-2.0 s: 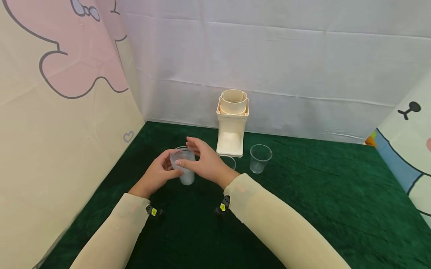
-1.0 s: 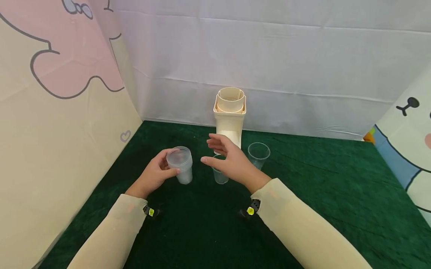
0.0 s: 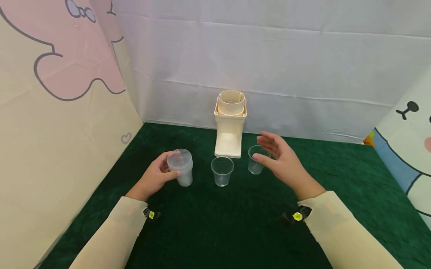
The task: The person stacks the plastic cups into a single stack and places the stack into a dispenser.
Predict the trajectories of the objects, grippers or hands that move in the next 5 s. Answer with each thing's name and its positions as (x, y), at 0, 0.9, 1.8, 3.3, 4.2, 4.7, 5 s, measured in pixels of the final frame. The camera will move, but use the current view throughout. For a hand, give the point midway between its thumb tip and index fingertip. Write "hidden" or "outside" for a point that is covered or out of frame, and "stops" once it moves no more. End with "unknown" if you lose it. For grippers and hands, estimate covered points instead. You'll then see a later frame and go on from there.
clear plastic cup: (257, 159) (257, 159) (256, 159) (239, 145) (198, 145) (187, 143) (183, 145)
right hand: (256, 143) (258, 148) (256, 151) (237, 135) (192, 138) (182, 137) (178, 137)

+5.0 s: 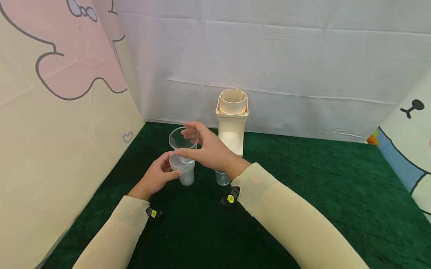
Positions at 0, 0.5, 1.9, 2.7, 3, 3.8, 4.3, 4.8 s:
clear plastic cup: (185, 143) (182, 144) (182, 160) hidden hidden hidden hidden hidden
right hand: (179, 136) (177, 136) (189, 144) (216, 151) (221, 154) (224, 163) stops

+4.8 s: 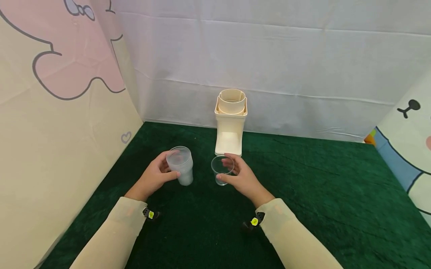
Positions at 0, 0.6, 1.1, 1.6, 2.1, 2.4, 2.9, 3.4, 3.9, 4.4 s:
clear plastic cup: (222, 170) (221, 169) (220, 164) (214, 154) (204, 148) (197, 143) (188, 140) (177, 141) (176, 141) (179, 149)
right hand: (220, 163) (218, 162) (217, 157) (211, 149) (201, 142) (193, 138) (185, 134) (171, 134) (170, 134) (174, 142)

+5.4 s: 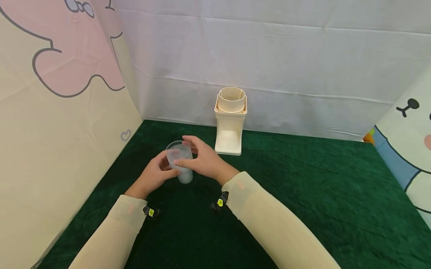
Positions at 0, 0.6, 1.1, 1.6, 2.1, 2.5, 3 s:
stack of translucent plastic cups: (182, 164) (182, 163) (182, 162) (182, 163) (182, 162) (187, 157) (204, 140)
left hand: (178, 160) (177, 160) (169, 154) (171, 158) (173, 157) (178, 151) (196, 133)
right hand: (177, 148) (184, 152) (187, 154) (184, 157) (183, 156) (189, 150) (208, 129)

